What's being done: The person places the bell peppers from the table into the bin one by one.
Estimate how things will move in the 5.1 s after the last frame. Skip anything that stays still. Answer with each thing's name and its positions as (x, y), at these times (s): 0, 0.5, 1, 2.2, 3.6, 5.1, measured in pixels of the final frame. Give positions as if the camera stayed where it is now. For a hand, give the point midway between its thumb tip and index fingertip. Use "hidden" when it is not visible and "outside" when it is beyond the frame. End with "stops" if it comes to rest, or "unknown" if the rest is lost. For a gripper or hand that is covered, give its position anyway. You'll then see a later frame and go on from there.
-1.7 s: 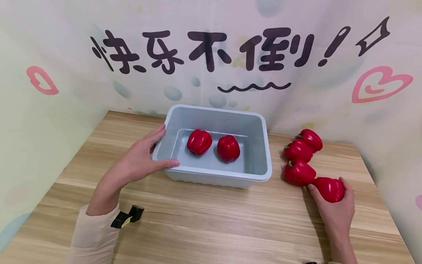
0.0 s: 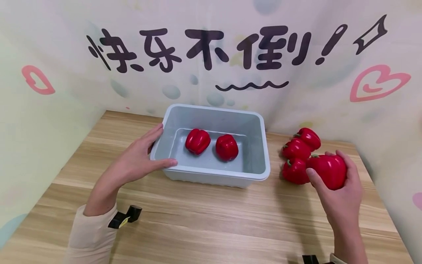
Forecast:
red bell pepper: (327, 171) (308, 164) (294, 165) (280, 164) (267, 163) (196, 161)
right hand: (321, 161) (301, 154) (286, 155) (273, 157) (258, 158) (269, 160)

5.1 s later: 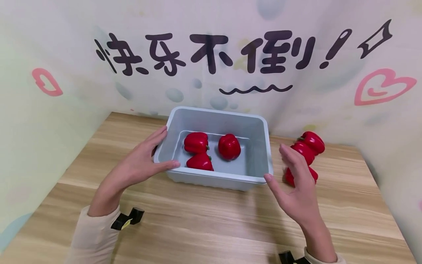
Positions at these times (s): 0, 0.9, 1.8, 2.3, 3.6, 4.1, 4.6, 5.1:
right hand: (272, 163) (288, 175) (309, 185) (310, 180) (299, 169) (296, 166) stops

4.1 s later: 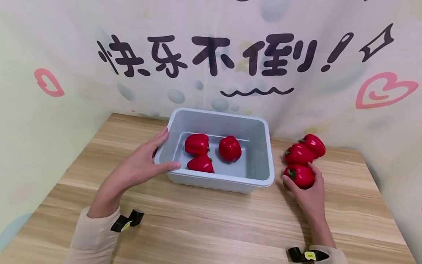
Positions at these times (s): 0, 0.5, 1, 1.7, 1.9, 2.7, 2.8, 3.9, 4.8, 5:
red bell pepper: (300, 176) (298, 175) (299, 175) (300, 174) (301, 173) (301, 171) (299, 171) (284, 170) (281, 169) (280, 168)
right hand: (297, 168) (294, 167) (296, 167) (298, 165) (297, 164) (295, 160) (294, 160) (278, 162) stops

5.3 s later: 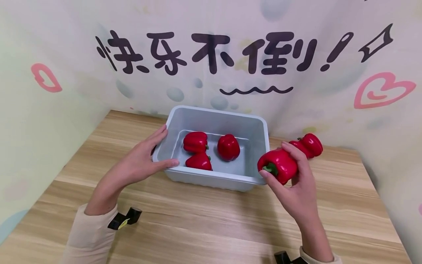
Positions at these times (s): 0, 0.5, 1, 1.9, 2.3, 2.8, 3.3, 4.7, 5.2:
red bell pepper: (278, 166) (275, 165) (272, 165) (269, 165) (230, 169) stops
right hand: (272, 159) (269, 159) (267, 159) (260, 161) (258, 163) (263, 161) (273, 159) (294, 161) (295, 160)

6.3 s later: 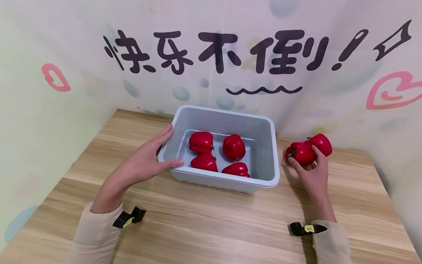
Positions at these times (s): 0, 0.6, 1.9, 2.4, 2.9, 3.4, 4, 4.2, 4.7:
red bell pepper: (301, 153) (297, 153) (295, 153) (298, 158) (300, 164) (302, 168) (301, 174) (300, 175) (289, 173)
right hand: (302, 152) (295, 148) (292, 147) (295, 151) (296, 156) (296, 158) (296, 163) (293, 165) (281, 166)

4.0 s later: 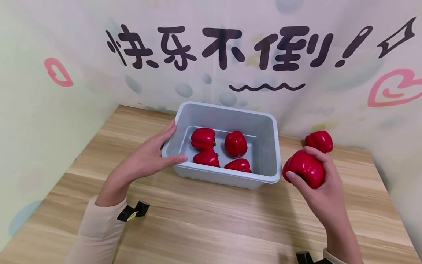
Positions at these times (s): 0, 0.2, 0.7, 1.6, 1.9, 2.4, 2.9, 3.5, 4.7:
red bell pepper: (304, 169) (303, 171) (292, 169) (286, 163) (285, 163) (284, 162) (281, 161) (255, 163) (255, 163)
right hand: (298, 160) (295, 161) (284, 163) (275, 161) (273, 159) (273, 158) (271, 157) (270, 157) (276, 157)

